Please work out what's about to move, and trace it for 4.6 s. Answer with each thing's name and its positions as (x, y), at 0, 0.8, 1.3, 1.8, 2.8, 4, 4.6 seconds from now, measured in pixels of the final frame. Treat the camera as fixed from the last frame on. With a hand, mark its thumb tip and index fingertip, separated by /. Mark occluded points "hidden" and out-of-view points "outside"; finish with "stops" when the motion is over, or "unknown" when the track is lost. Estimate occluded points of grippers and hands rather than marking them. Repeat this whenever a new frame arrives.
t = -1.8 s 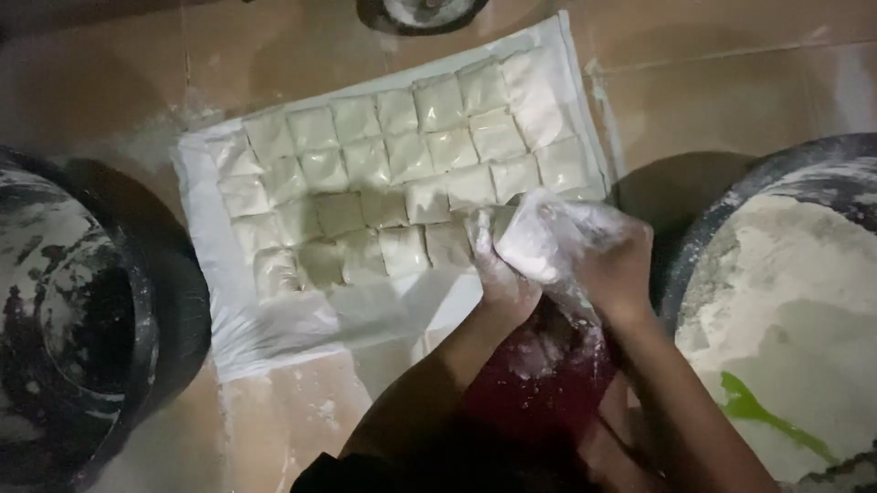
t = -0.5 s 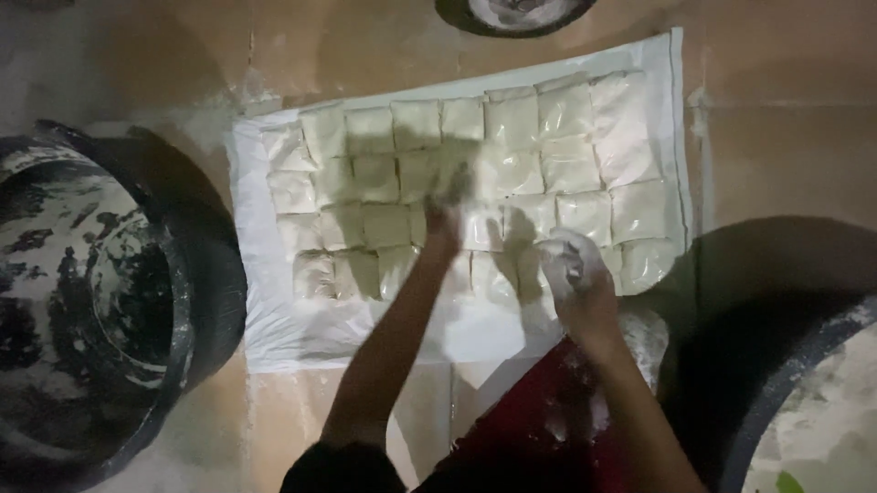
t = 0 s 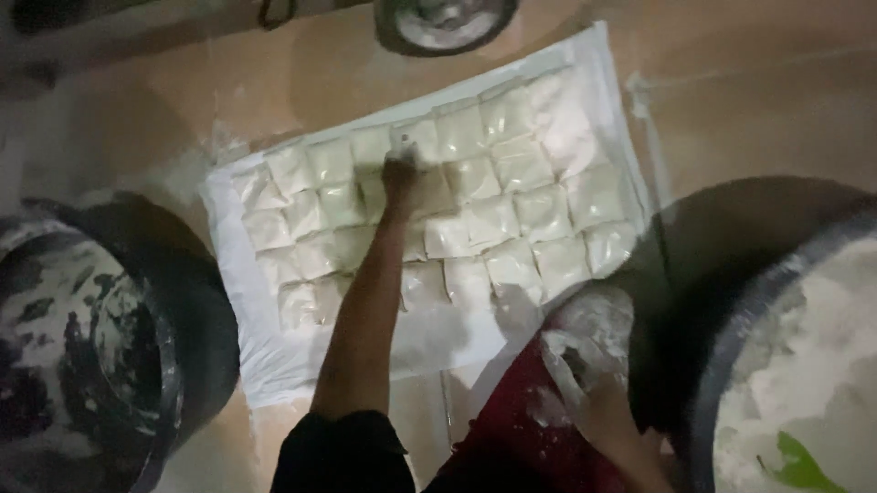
small clear plastic bag: hidden hidden outside outside outside outside (838, 463)
left hand: (414, 151)/(408, 163) outside outside outside outside outside outside
right hand: (552, 362)/(551, 345) outside outside outside outside outside (836, 468)/(860, 475)

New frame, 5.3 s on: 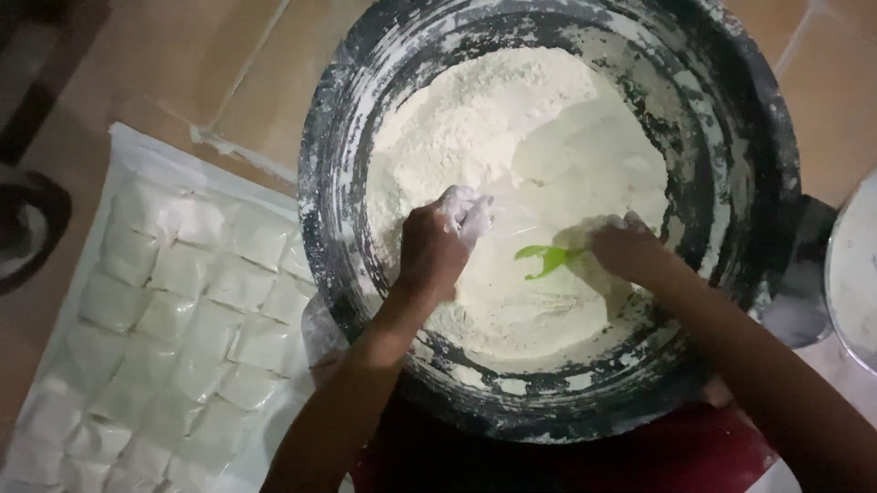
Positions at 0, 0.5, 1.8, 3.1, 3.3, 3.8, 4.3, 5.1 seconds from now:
small clear plastic bag: (493, 226) (480, 220) (553, 265) (522, 249) (530, 254) (515, 252) (516, 248) (586, 242)
green plastic scoop: (555, 256) (539, 111) (584, 264) (641, 253) (613, 284) (534, 256) (612, 258) (574, 295)
left hand: (489, 206)/(474, 224) (470, 201)/(464, 192) (547, 261)/(544, 263) (516, 239)/(510, 230) (507, 251)/(511, 237) (494, 248)/(499, 245) (506, 238)/(499, 234) (557, 211)/(551, 214)
right hand: (604, 250)/(613, 253) (563, 124)/(565, 126) (623, 269)/(628, 287) (678, 278)/(676, 249) (637, 308)/(645, 280) (574, 250)/(574, 271) (691, 261)/(685, 279) (646, 297)/(625, 291)

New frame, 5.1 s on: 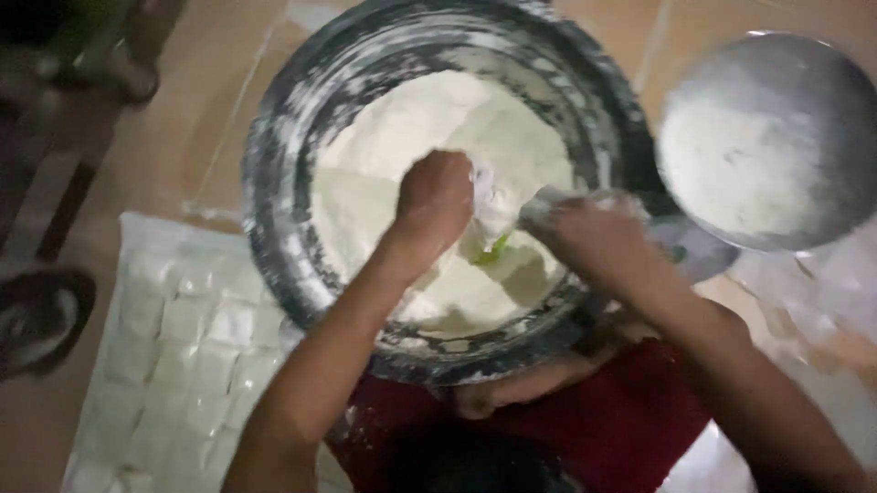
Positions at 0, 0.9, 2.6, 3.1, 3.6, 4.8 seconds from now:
small clear plastic bag: (491, 205) (792, 159) (846, 148) (862, 150) outside (749, 124)
green plastic scoop: (491, 251) hidden hidden hidden outside (506, 240)
left hand: (458, 185)/(457, 190) (806, 102)/(809, 96) (798, 142)/(805, 131) (841, 121)/(875, 93) (854, 138)/outside (724, 47)/(734, 32)
right hand: (544, 236)/(535, 239) (873, 197)/(871, 166) unknown

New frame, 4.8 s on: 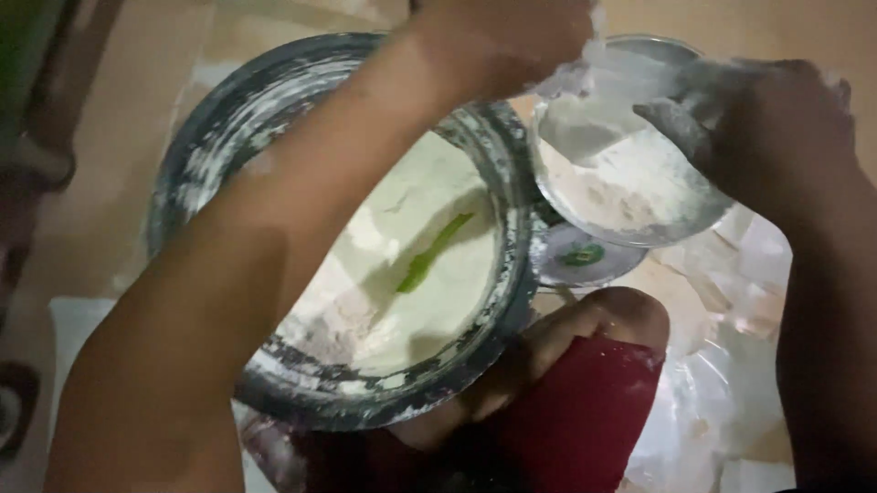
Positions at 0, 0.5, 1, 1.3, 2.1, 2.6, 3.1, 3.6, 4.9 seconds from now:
small clear plastic bag: (592, 112) (284, 231) (246, 348) (165, 407) outside outside hidden hidden hidden
small clear plastic bag: hidden hidden hidden hidden hidden hidden hidden (652, 401) (535, 292)
left hand: (551, 48)/(557, 33) (319, 245)/(337, 219) (333, 301)/(289, 289) (250, 374)/(242, 331) outside (141, 488)/outside (187, 428)/(172, 429) (707, 375)/(713, 362) (470, 276)/(477, 259)
right hand: (653, 115)/(694, 103) (332, 190)/(344, 184) (267, 428)/(196, 434) (146, 421)/(108, 400) outside (288, 485)/(270, 478) (551, 374)/(549, 366) (674, 398)/(686, 389) (605, 312)/(590, 289)

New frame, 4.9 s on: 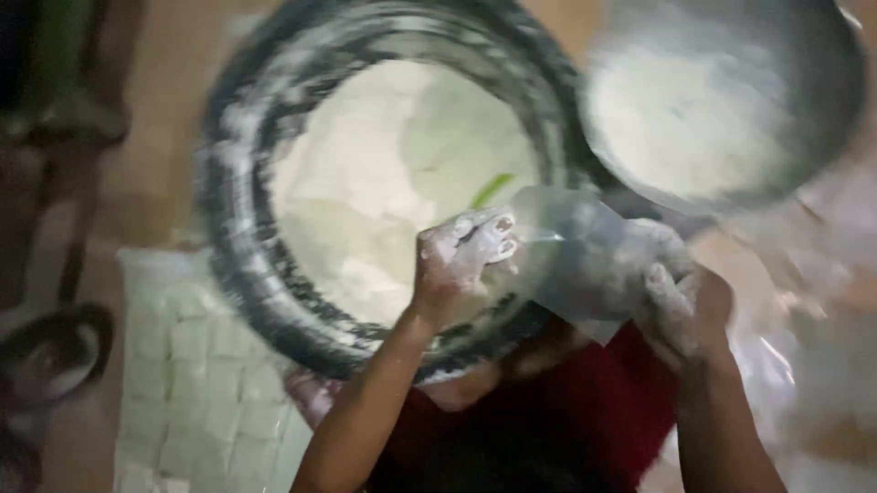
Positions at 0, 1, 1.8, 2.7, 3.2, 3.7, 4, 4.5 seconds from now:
small clear plastic bag: (573, 257) (423, 285) (407, 290) (429, 240) (370, 197) (361, 196) (381, 203) (400, 215)
green plastic scoop: (486, 193) (486, 193) (486, 193) (486, 193) (489, 230) (480, 122) (462, 154) (459, 193)
left hand: (498, 236)/(508, 218) (410, 277)/(403, 264) (380, 270)/(391, 273) (402, 243)/(407, 229) (360, 196)/(362, 191) (356, 196)/(356, 190) (366, 195)/(366, 186) (390, 205)/(393, 199)
right hand: (654, 282)/(637, 257) (400, 251)/(430, 256) (396, 260)/(428, 267) (452, 233)/(460, 224) (518, 193)/(517, 191) (512, 124)/(521, 118) (477, 150)/(482, 151) (464, 201)/(495, 182)

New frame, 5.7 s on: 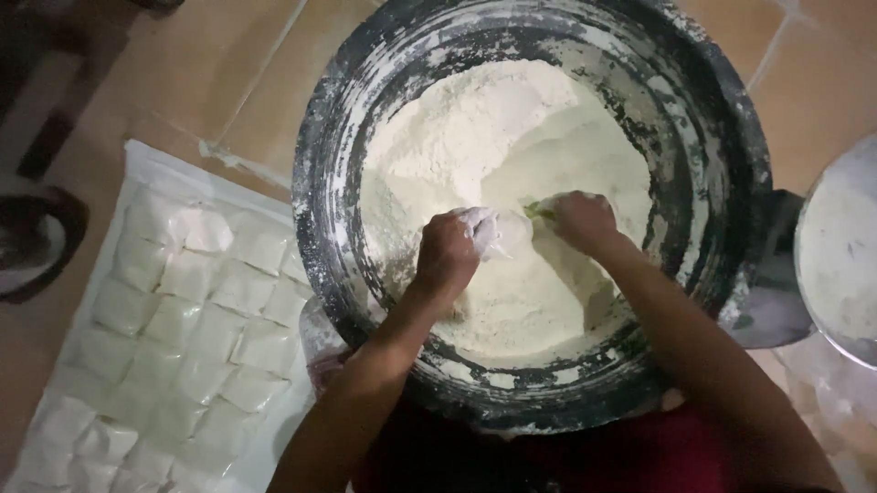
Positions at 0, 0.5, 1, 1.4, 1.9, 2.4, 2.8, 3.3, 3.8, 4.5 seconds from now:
small clear plastic bag: (499, 233) (499, 232) (501, 231) (492, 240) (484, 237) (493, 233) (514, 242) (677, 226) outside outside
green plastic scoop: (540, 211) (607, 235) (517, 239) (478, 243) (546, 263) (608, 253) stops
left hand: (492, 218)/(492, 222) (490, 226)/(489, 212) (474, 233)/(480, 234) (488, 223)/(489, 232) (481, 226)/(482, 233) (470, 208)/(469, 205) (491, 219)/(503, 199) (671, 165)/(658, 160) outside outside
right hand: (564, 223)/(562, 213) (639, 251)/(649, 227) (563, 231)/(568, 243) (537, 217)/(538, 244) (576, 254)/(579, 225) (526, 254)/(529, 254) (557, 252)/(557, 263) (783, 282)/(748, 238) outside outside

